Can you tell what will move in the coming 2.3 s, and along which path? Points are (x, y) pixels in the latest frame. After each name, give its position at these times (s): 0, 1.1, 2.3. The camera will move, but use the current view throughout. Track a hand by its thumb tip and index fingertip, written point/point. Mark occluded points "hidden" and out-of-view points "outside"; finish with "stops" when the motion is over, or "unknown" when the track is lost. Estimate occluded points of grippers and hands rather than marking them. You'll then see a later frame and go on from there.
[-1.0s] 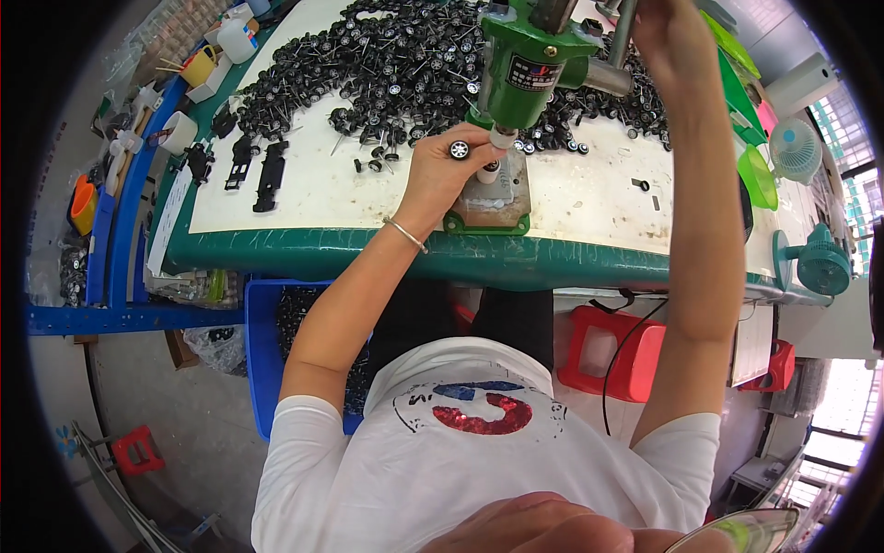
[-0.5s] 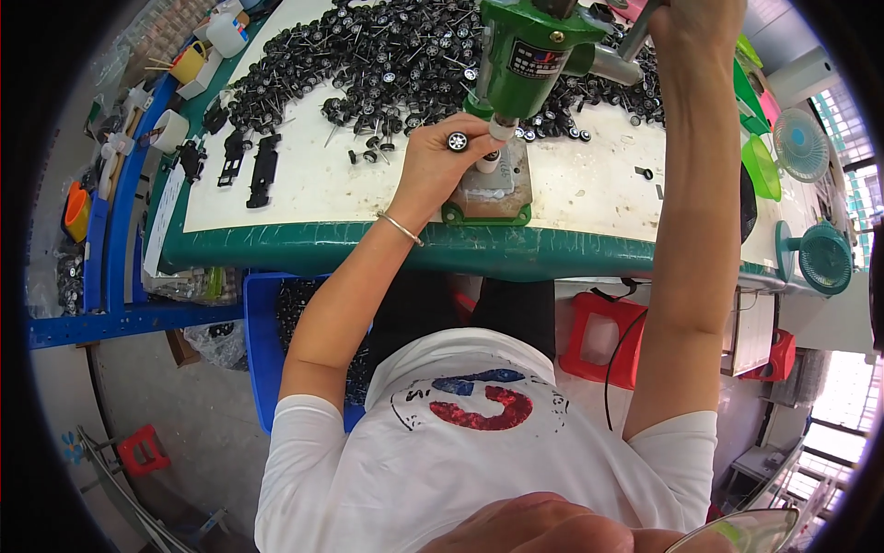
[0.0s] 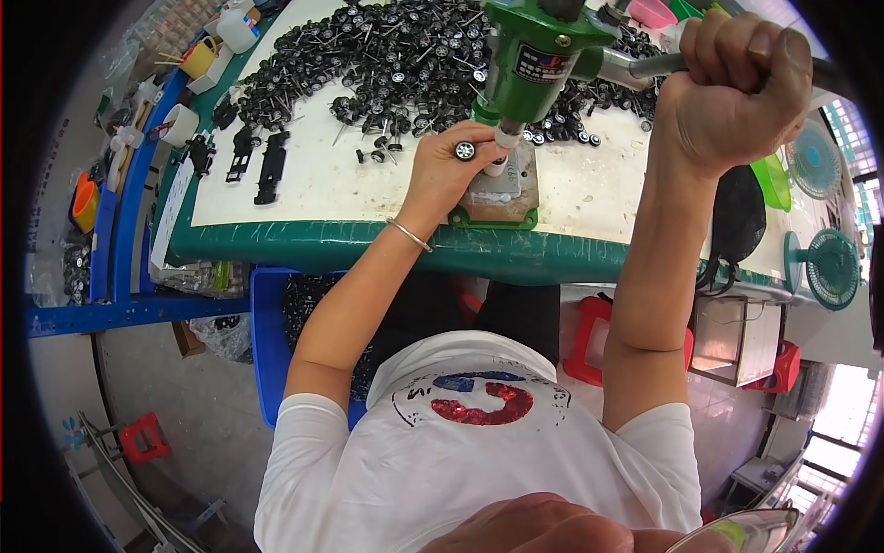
metal press lever: (663, 65) (633, 25) (633, 25)
black toy car chassis with wheels: (468, 151) (383, 126) (451, 142)
toy wheel with metal axle: hidden (414, 129) (483, 137)
small black toy wheel: hidden (560, 132) (497, 157)
left hand: (507, 151)/(507, 136) (410, 133)/(399, 128) (486, 150)/(485, 143)
right hand: (795, 49)/(754, 65) (565, 124)/(566, 118) (506, 151)/(501, 140)

